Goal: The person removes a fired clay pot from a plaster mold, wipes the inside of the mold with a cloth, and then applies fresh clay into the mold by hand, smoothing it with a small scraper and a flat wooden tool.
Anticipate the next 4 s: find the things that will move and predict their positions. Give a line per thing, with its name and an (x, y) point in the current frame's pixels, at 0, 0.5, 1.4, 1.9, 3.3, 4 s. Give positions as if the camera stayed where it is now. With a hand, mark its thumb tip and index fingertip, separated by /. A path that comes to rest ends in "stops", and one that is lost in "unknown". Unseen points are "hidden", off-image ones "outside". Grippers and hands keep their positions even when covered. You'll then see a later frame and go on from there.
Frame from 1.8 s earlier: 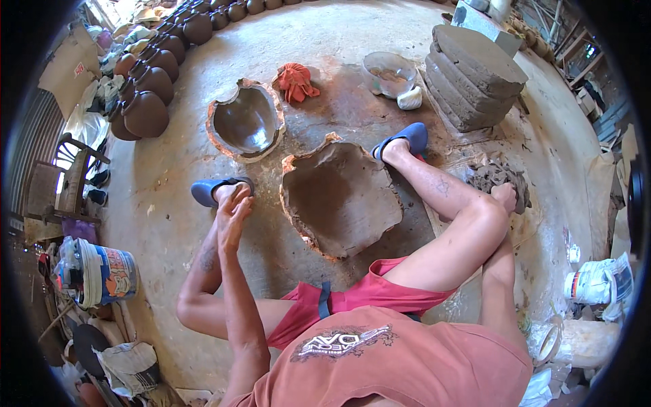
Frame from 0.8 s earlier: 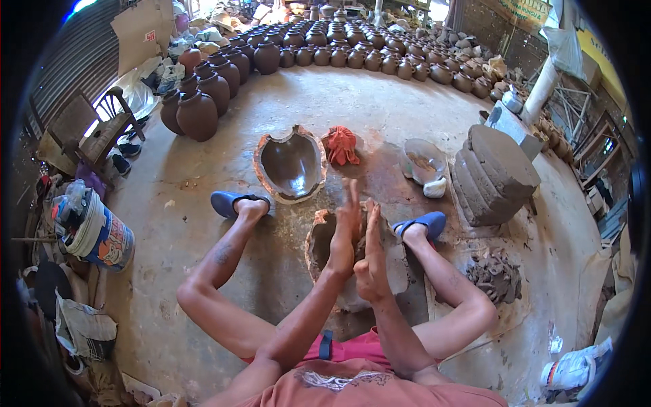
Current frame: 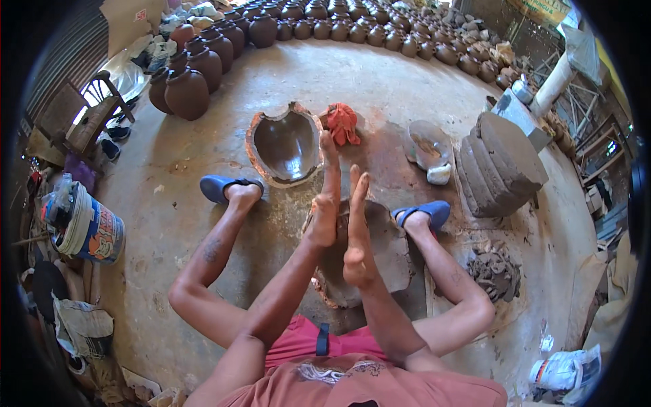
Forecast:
small rolled clay coil: (353, 228) (345, 217) (354, 229) (340, 208) stops
left hand: (314, 209)/(331, 144) (325, 187)/(350, 161) (321, 205)/(333, 191) (314, 207)/(309, 206) (322, 195)/(320, 197) (324, 194)/(322, 196)
right hand: (358, 258)/(365, 177) (360, 242)/(373, 173) (345, 241)/(358, 217) (344, 216)/(344, 202) (348, 218)/(340, 204) (356, 213)/(347, 200)

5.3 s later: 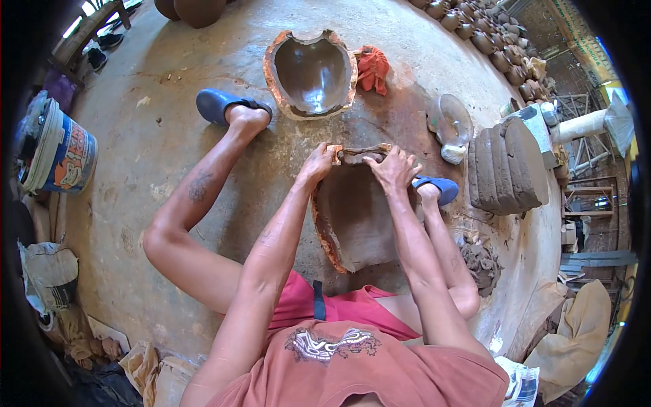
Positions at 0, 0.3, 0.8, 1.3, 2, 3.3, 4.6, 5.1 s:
clay-lined plaster mold half: (361, 209) (361, 208) (357, 208) (367, 210) (364, 210) (364, 211) (360, 207) (345, 223)
blue plastic scraper: hidden hidden hidden hidden hidden hidden (486, 168) (452, 132)
left hand: (334, 146)/(333, 146) (334, 148)/(333, 148) (332, 144)/(326, 145) (340, 150)/(331, 151) (344, 153)/(333, 149) (336, 164)/(320, 143) (309, 142)/(308, 141) (288, 177)/(286, 175)
right hand: (369, 157)/(396, 146) (375, 155)/(390, 154) (366, 166)/(374, 145) (344, 182)/(350, 149) (378, 166)/(383, 163) (524, 225)/(523, 224) (486, 174)/(486, 172) (455, 130)/(455, 128)

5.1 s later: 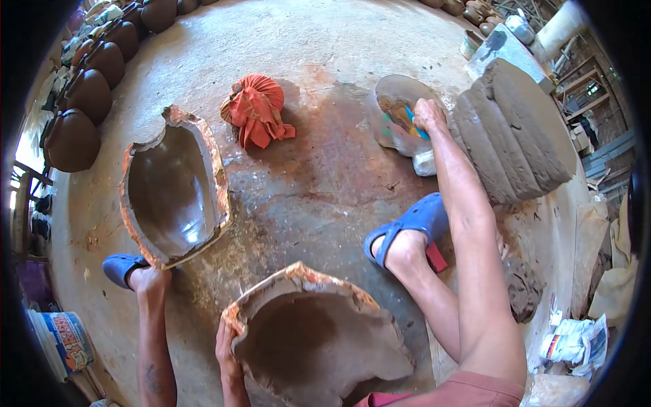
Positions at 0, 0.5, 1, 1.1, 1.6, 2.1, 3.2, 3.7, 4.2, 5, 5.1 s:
clay-lined plaster mold half: (315, 341) (324, 336) (313, 350) (317, 352) (313, 352) (317, 356) (311, 350) (313, 358) (321, 361) stops
blue plastic scraper: (415, 122) (404, 68) (302, 284) (310, 276) (270, 314) (277, 306) (285, 340) (309, 301) (320, 299) (335, 297) (338, 316)
left hand: (223, 326)/(227, 312) (241, 324)/(237, 308) (238, 335)/(245, 312) (241, 335)/(250, 313) (239, 330)/(254, 313) (235, 314)/(254, 300) (241, 331)/(250, 313) (248, 331)/(258, 315) (262, 332)/(270, 312) (268, 338)/(269, 314) (267, 336)/(266, 313)
right hand: (419, 117)/(417, 114) (407, 73)/(410, 68) (317, 298)/(310, 286) (321, 291)/(312, 277) (272, 314)/(269, 306) (288, 309)/(278, 305) (309, 343)/(298, 338) (325, 307)/(313, 297) (346, 348)/(336, 339) (352, 305)/(345, 299) (357, 321)/(350, 316)

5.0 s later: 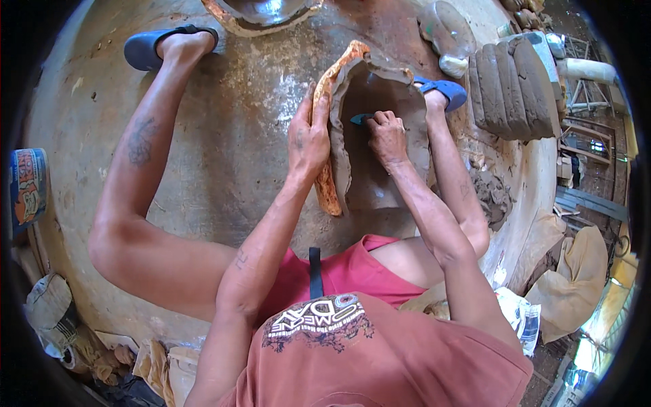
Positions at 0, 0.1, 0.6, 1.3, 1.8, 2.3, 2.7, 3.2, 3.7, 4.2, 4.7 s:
clay-lined plaster mold half: (370, 130) (373, 132) (379, 134) (380, 137) (376, 139) (350, 135) (360, 139) stops
blue plastic scraper: (360, 120) (356, 140) (396, 102) (366, 193) (350, 182) (364, 88) (336, 70) (312, 98) (309, 154) (348, 188) (566, 188)
long clay strip: hidden hidden hidden hidden hidden hidden hidden (285, 120) (289, 125) (317, 143) (543, 174)
left hand: (324, 100)/(320, 92) (322, 100)/(316, 92) (331, 94)/(327, 89) (332, 93)/(326, 84) (310, 108)/(311, 96) (266, 107)/(276, 102) (309, 85)/(308, 56) (304, 86)/(306, 65) (288, 82)/(280, 58) (307, 89)/(297, 47) (466, 20)/outside
right hand: (373, 132)/(369, 124) (372, 150)/(367, 143) (410, 118)/(402, 102) (385, 203)/(380, 198) (356, 193)/(357, 188) (359, 96)/(363, 103) (342, 69)/(339, 65) (321, 96)/(316, 90) (315, 156)/(307, 147) (359, 187)/(356, 184) (568, 198)/(573, 190)

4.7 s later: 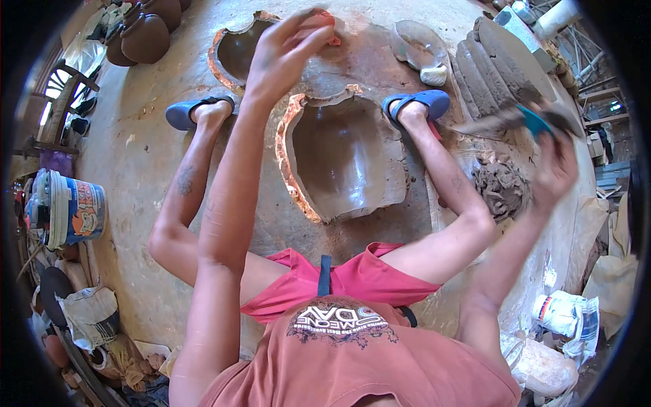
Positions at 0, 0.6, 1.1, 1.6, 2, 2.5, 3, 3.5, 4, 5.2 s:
clay-lined plaster mold half: (342, 155) (335, 155) (336, 151) (333, 154) (333, 155) (335, 155) (339, 154) (326, 153) (339, 144) (339, 144)
blue plastic scraper: (535, 122) (390, 109) (308, 117) (294, 145) (296, 164) (308, 198) (306, 175) (433, 143) (398, 143) (349, 127)
left hand: (334, 34)/(330, 20) (270, 149)/(272, 145) (274, 146)/(275, 142) (278, 142)/(281, 137) (277, 140)/(280, 135) (277, 138)/(280, 135) (278, 137)/(283, 134) (287, 195)/(288, 188) (366, 120)/(373, 91) (387, 130)/(395, 117)
right hand: (544, 131)/(543, 120) (422, 147)/(431, 135) (313, 123)/(312, 114) (302, 146)/(295, 138) (305, 165)/(296, 160) (319, 198)/(308, 193) (318, 176)/(311, 172) (422, 146)/(427, 148) (402, 143)/(402, 136) (344, 123)/(338, 127)

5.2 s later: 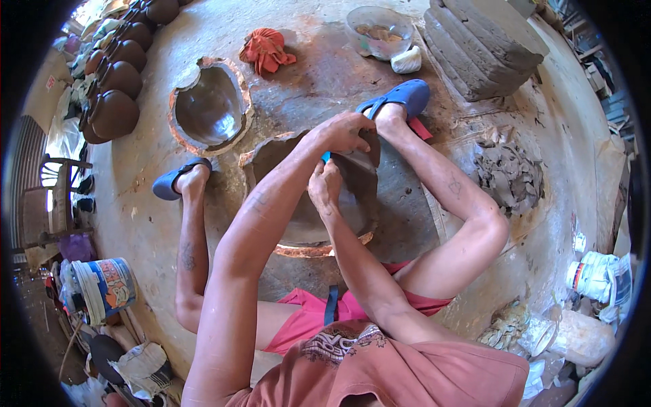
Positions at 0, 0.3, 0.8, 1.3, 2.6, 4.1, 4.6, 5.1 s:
clay-lined plaster mold half: (310, 193) (310, 193) (310, 193) (310, 193) (296, 196) (287, 207) stops
blue plastic scraper: (327, 158) (295, 163) (256, 177) (259, 129) (327, 211) (338, 236) (418, 69) (415, 118)
wide clay strip: (364, 148) (345, 125) (273, 103) (213, 181) hidden hidden hidden hidden
short thin clay strip: hidden hidden hidden hidden hidden (318, 236) (295, 266) (357, 215)
left hand: (366, 152)/(373, 131) (358, 121)/(364, 109) (277, 75)/(278, 57) (180, 160)/(179, 134) (232, 177)/(245, 175) (323, 237)/(321, 236) (295, 270)/(299, 264) (366, 232)/(349, 205)
right hand: (320, 156)/(316, 160) (295, 158)/(291, 162) (253, 169)/(252, 176) (272, 145)/(256, 139) (329, 226)/(338, 226) (325, 243)/(325, 234) (408, 76)/(416, 62) (375, 217)/(357, 200)

